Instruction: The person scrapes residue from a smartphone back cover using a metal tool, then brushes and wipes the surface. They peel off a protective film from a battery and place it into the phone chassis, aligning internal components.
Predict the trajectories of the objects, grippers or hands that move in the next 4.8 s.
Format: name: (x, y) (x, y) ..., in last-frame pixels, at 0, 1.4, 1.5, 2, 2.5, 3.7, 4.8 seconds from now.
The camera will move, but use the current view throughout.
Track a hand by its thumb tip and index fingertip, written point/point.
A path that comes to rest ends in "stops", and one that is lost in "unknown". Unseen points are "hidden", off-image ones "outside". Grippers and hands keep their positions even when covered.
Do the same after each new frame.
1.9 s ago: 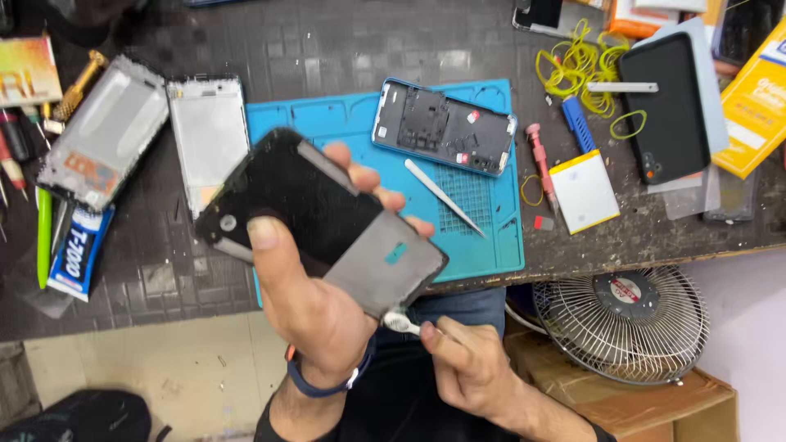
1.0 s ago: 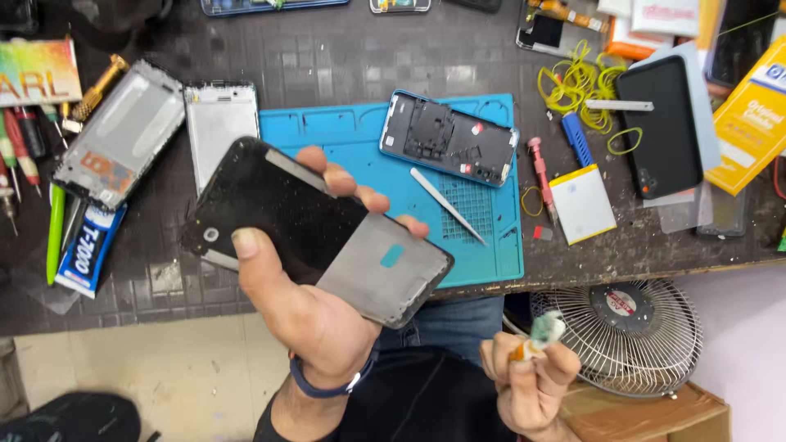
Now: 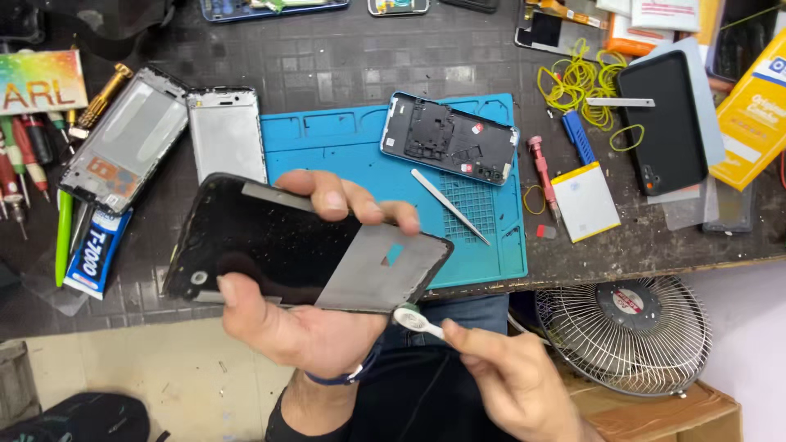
black and silver phone chassis: (307, 246) (310, 243) (302, 250) (307, 250) (392, 268) (327, 215) (351, 186)
orange and white toothbrush: (462, 343) (435, 316) (460, 318) (470, 324) (560, 275) (477, 229) (428, 249)
left hand: (220, 286)/(316, 203) (175, 321)/(311, 215) (166, 322)/(296, 218) (181, 330)/(291, 220) (323, 232)/(424, 201) (231, 264)/(357, 171) (263, 191)/(394, 156)
right hand: (470, 349)/(445, 321) (451, 333)/(414, 314) (466, 330)/(427, 312) (454, 321)/(451, 318) (543, 275)/(599, 251) (466, 250)/(471, 212) (449, 296)/(410, 247)

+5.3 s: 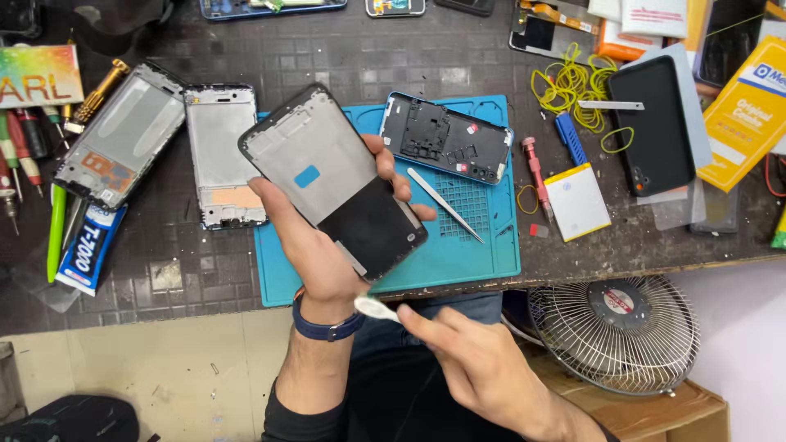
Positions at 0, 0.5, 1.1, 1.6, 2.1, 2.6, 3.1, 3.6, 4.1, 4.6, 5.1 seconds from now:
black and silver phone chassis: (333, 183) (351, 189) (320, 200) (326, 210) (319, 206) (321, 220) (313, 233) (326, 234) (335, 233) (345, 241) (332, 237)
orange and white toothbrush: (425, 329) (454, 269) (438, 308) (453, 323) (434, 322) (464, 301) (473, 292) (497, 310) (466, 279) (476, 306) (529, 336)
left hand: (241, 182)/(371, 144) (262, 207)/(396, 166) (217, 227)/(362, 164) (221, 245)/(379, 185) (221, 244)/(371, 191) (209, 252)/(367, 187) (209, 273)/(353, 188) (235, 255)/(356, 187) (245, 254)/(370, 189) (266, 257)/(377, 200) (233, 248)/(359, 192)
right hand: (436, 332)/(408, 290) (447, 293)/(434, 258) (434, 313)/(422, 286) (451, 334)/(424, 299) (447, 341)/(417, 305) (467, 304)/(455, 280) (470, 296)/(456, 269) (482, 315)/(486, 288) (472, 305)/(448, 261) (477, 320)/(452, 277) (514, 332)/(531, 315)

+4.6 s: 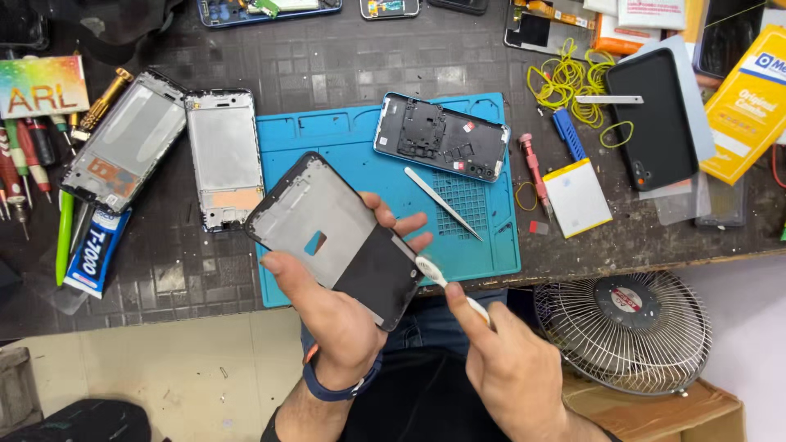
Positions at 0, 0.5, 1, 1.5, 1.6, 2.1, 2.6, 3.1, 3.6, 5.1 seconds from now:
black and silver phone chassis: (335, 241) (323, 237) (321, 232) (321, 236) (321, 237) (318, 236) (311, 238) (319, 224) (347, 226) (346, 243)
orange and white toothbrush: (472, 306) (525, 335) (480, 339) (451, 326) (458, 317) (448, 330) (500, 353) (449, 320) (471, 316) (476, 287)
left hand: (256, 257)/(368, 200) (225, 248)/(350, 192) (215, 248)/(355, 193) (221, 254)/(345, 190) (221, 255)/(344, 190) (216, 258)/(343, 191) (203, 266)/(344, 199) (205, 264)/(375, 211) (251, 254)/(394, 191) (231, 264)/(378, 221)
right hand: (473, 320)/(447, 276) (511, 332)/(525, 313) (475, 338)/(473, 319) (445, 319)/(447, 310) (447, 316)/(448, 307) (446, 323)/(438, 312) (478, 339)/(496, 327) (447, 341)/(437, 314) (458, 330)/(446, 292) (448, 307)/(443, 300)

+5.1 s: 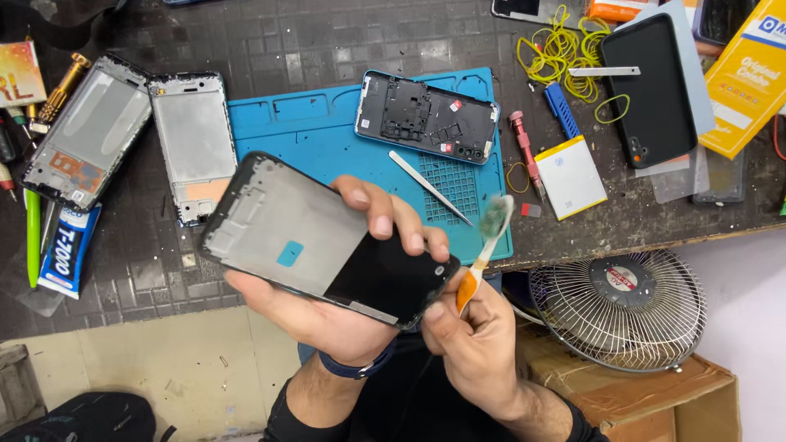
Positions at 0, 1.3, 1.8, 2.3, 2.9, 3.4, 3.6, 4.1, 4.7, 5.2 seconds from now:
black and silver phone chassis: (327, 243) (234, 251) (253, 243) (275, 235) (276, 240) (295, 237) (298, 242) (298, 242) (304, 243) (304, 258)
orange and white toothbrush: (470, 280) (650, 186) (598, 149) stops
small green cloth: hidden hidden hidden hidden hidden (474, 297) (430, 274) (443, 288) (449, 283) (448, 295)
left hand: (204, 270)/(360, 219) (133, 295)/(252, 224) (165, 281)/(267, 216) (190, 266)/(291, 211) (182, 266)/(293, 211) (188, 276)/(323, 207) (191, 279)/(326, 206) (201, 283)/(327, 194) (206, 284)/(333, 199) (278, 282)/(308, 194)
right hand: (441, 302)/(436, 294) (638, 194)/(646, 185) (677, 175)/(691, 153) outside outside (466, 296)/(489, 295) (414, 282)/(427, 274) (414, 279)/(413, 272) (428, 285)/(420, 274) (423, 304)/(421, 284)

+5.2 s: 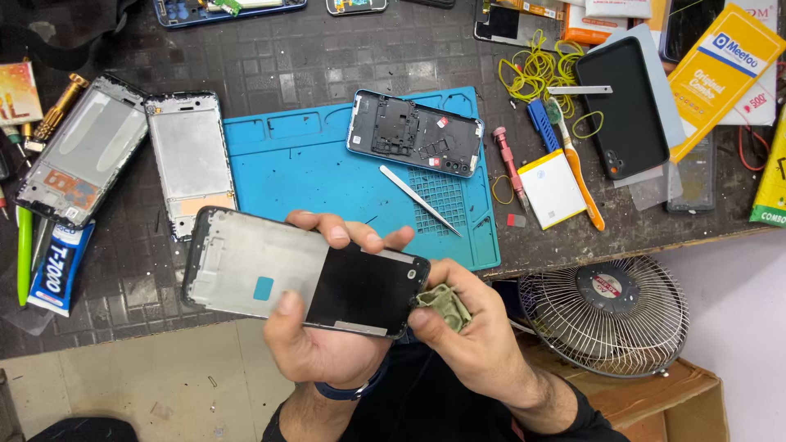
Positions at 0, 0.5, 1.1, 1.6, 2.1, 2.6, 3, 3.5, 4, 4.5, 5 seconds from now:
black and silver phone chassis: (306, 273) (320, 245) (312, 273) (323, 285) (317, 281) (315, 286) (210, 293) (124, 299) (243, 288) (354, 357) (387, 369)
small green cloth: (443, 307) (459, 278) (461, 268) (468, 261) (463, 260) (458, 260) (527, 230) (712, 111) (690, 117) stops
left hand: (281, 296)/(308, 211) (408, 272)/(408, 256) (415, 271)/(415, 255) (423, 276)/(417, 256) (413, 273)/(412, 255) (411, 279)/(410, 267) (334, 272)/(324, 255) (244, 263)/(215, 238) (307, 289)/(310, 275) (417, 319)/(401, 289) (372, 343)/(396, 319)
right hand: (420, 316)/(417, 298) (453, 282)/(444, 262) (431, 262)/(437, 253) (434, 258)/(437, 251) (428, 260)/(433, 250) (421, 265)/(428, 252) (546, 232)/(542, 207) (731, 116)/(719, 113) (403, 278)/(405, 237) (426, 282)/(415, 277) (441, 298)/(437, 299)

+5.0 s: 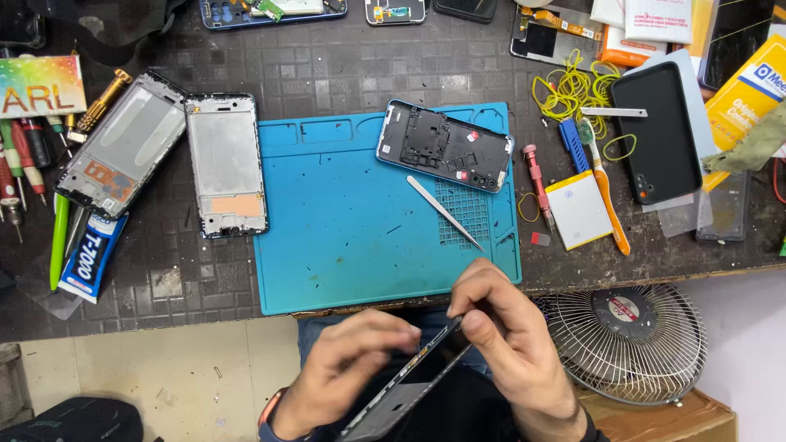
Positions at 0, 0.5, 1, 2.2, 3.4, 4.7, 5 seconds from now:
black and silver phone chassis: (403, 383) (375, 338) (346, 329) (347, 317) (391, 326) (410, 329) (422, 331)
tiny thin black strip: (393, 230) (393, 230) hidden (393, 227) (427, 268) (447, 292) (448, 286)
left hand: (390, 354)/(414, 331) (376, 324)/(376, 258) (335, 287)/(347, 249) (327, 271)/(343, 239) (381, 277)/(397, 255) (405, 288)/(419, 266) (421, 289)/(429, 261)
right hand: (463, 315)/(457, 314) (399, 240)/(394, 216) (398, 230)/(403, 219) (403, 235)/(406, 225) (437, 271)/(438, 254) (451, 296)/(457, 287) (453, 289)/(462, 278)

